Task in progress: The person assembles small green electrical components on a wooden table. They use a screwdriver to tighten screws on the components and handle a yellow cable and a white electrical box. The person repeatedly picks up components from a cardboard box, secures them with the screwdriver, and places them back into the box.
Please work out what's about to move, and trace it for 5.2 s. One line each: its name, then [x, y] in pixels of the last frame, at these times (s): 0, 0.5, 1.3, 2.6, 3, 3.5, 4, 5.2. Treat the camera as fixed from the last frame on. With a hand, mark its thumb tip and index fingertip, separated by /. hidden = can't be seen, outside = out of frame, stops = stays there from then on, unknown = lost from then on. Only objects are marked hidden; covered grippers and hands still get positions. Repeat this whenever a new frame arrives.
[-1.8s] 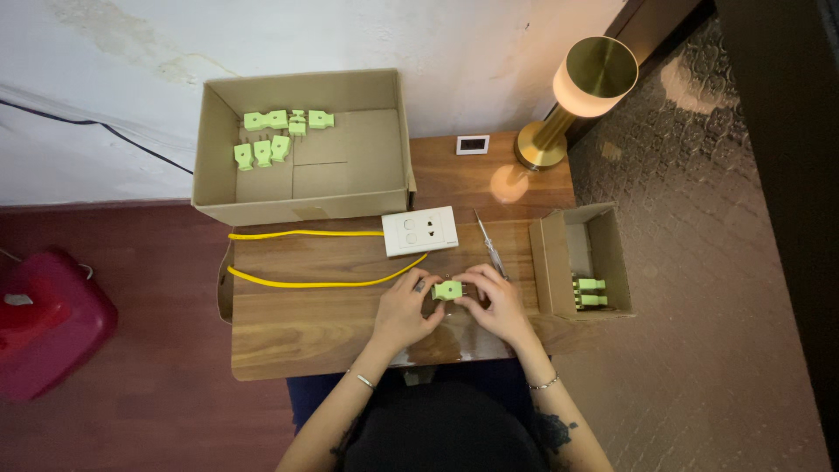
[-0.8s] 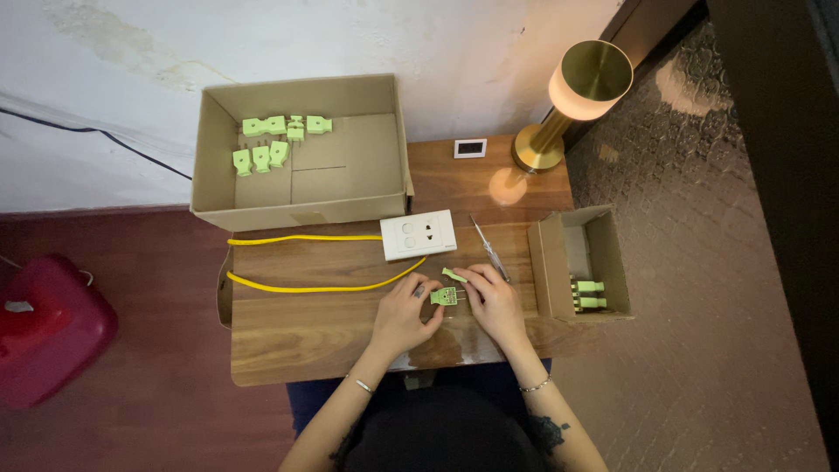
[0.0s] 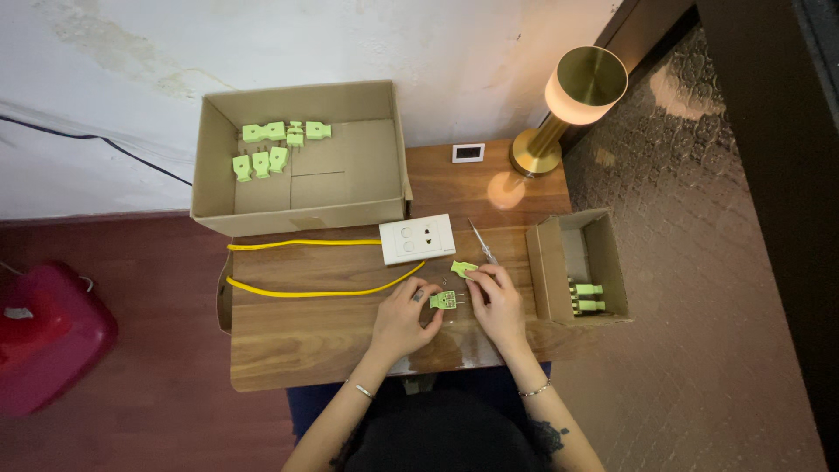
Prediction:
brass plug pin: [459, 303] [460, 302] [460, 301] [461, 301] [463, 296] [462, 286] [459, 285] hidden
left hand: [438, 316]/[439, 295] [439, 315]/[440, 294] [442, 313]/[440, 293] [442, 313]/[440, 294] [442, 313]/[440, 294] [442, 313]/[441, 294] [426, 295]/[427, 278] [427, 303]/[428, 300]
right hand: [470, 283]/[466, 276] [470, 286]/[464, 281] [468, 297]/[465, 294] [463, 307]/[462, 302] [466, 299]/[464, 298] [469, 293]/[467, 287] [456, 307]/[455, 291] [455, 308]/[455, 290]

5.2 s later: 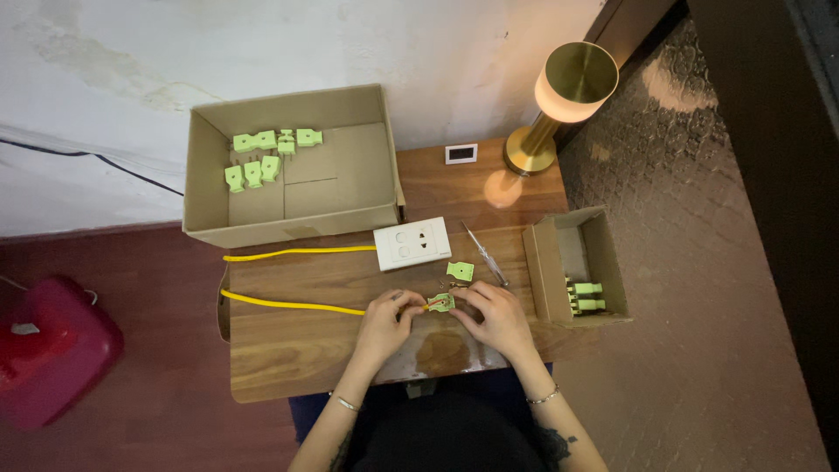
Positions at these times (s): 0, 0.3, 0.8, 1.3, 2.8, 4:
right hand: [452, 312]/[452, 294] [455, 313]/[452, 296] [454, 312]/[451, 295] [455, 312]/[452, 295] [468, 291]/[470, 289] [469, 306]/[458, 308]

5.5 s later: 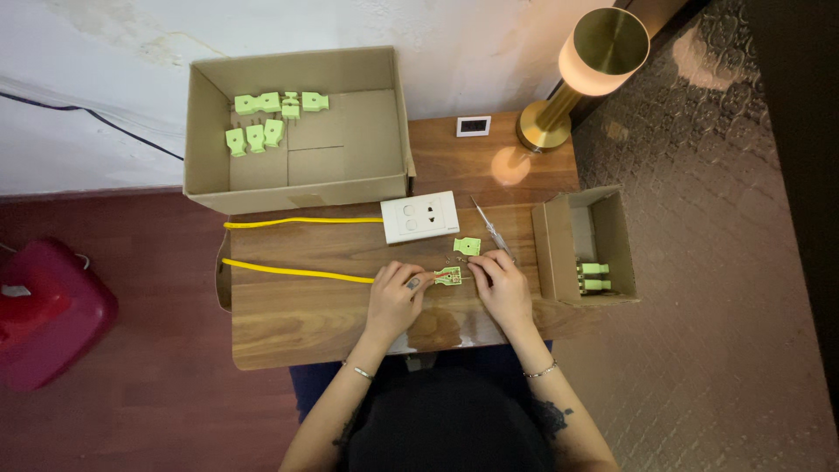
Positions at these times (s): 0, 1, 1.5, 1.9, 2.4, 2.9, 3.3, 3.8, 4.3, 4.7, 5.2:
green plug cover half: [468, 246] [468, 246] [468, 246] [468, 246] [468, 246] [468, 246] [466, 246] [471, 248] [465, 252] [467, 249] [451, 273]
right hand: [472, 266]/[470, 264] [472, 274]/[463, 274] [460, 277]/[458, 275] [458, 278]/[458, 273] [458, 280]/[459, 273] [472, 266]/[467, 261] [472, 257]/[470, 240] [477, 254]/[471, 245] [476, 260]/[469, 241] [472, 261]/[472, 242] [458, 286]/[455, 265]

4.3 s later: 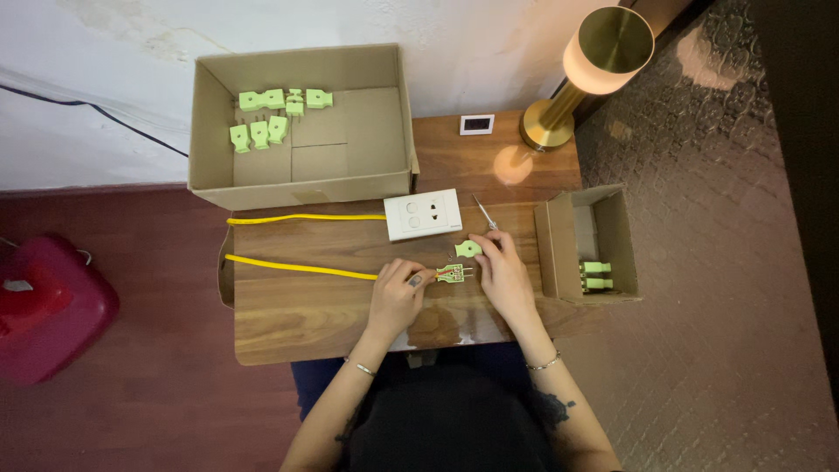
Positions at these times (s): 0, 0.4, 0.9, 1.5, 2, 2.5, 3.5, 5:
green plug cover half: [468, 249] [469, 247] [453, 270] stops
right hand: [478, 257]/[472, 239] [475, 259]/[474, 239] [461, 283]/[457, 262] stops

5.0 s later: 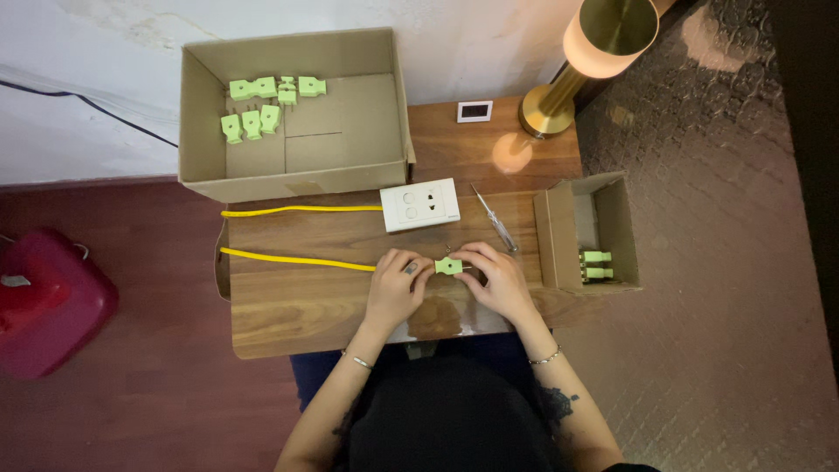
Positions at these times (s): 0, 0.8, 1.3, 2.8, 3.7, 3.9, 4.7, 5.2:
left hand: [433, 269]/[431, 266] [455, 275]/[452, 263] [456, 277]/[453, 266] [451, 275]/[451, 277] [433, 261]/[438, 261] [430, 261]/[433, 259] [432, 259]/[430, 253] [448, 275]/[445, 269]

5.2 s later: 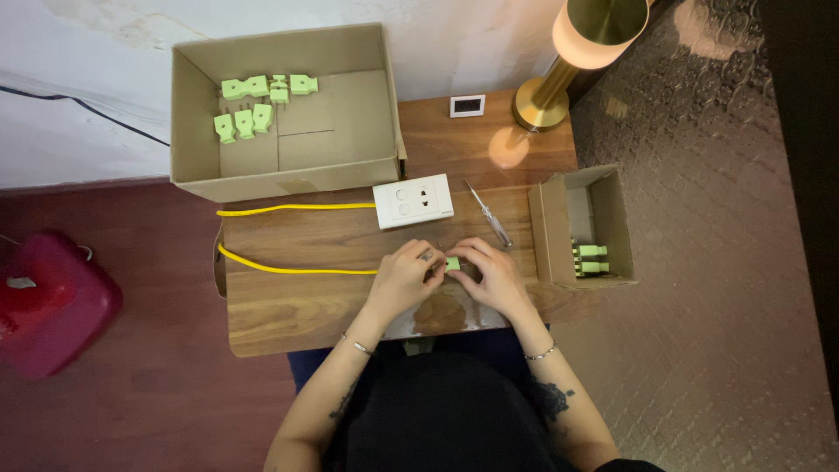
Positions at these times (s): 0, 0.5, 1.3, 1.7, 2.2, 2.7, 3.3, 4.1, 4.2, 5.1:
green plug body half: [450, 265] [452, 265] [452, 264] [452, 264] [450, 266] [449, 265] [439, 231] [447, 236] stops
green plug cover half: [451, 264] [453, 263] [453, 263] [452, 263] [451, 265] [448, 263] [439, 229] [447, 234] stops
brass plug pin: hidden hidden hidden hidden hidden hidden [440, 215] [452, 220] stops
left hand: [442, 270]/[440, 264] [444, 271]/[442, 266] [442, 275]/[439, 270] [441, 274]/[441, 267] [437, 278]/[440, 270] [441, 274]/[444, 263] [437, 242]/[437, 230] [445, 247]/[444, 234] stops
right hand: [449, 273]/[450, 256] [450, 272]/[450, 255] [449, 273]/[449, 255] [449, 273]/[449, 256] [451, 276]/[449, 257] [451, 271]/[454, 240] [443, 254]/[448, 244] [463, 241]/[463, 241] [461, 242]/[460, 242] [482, 236]/[488, 228]

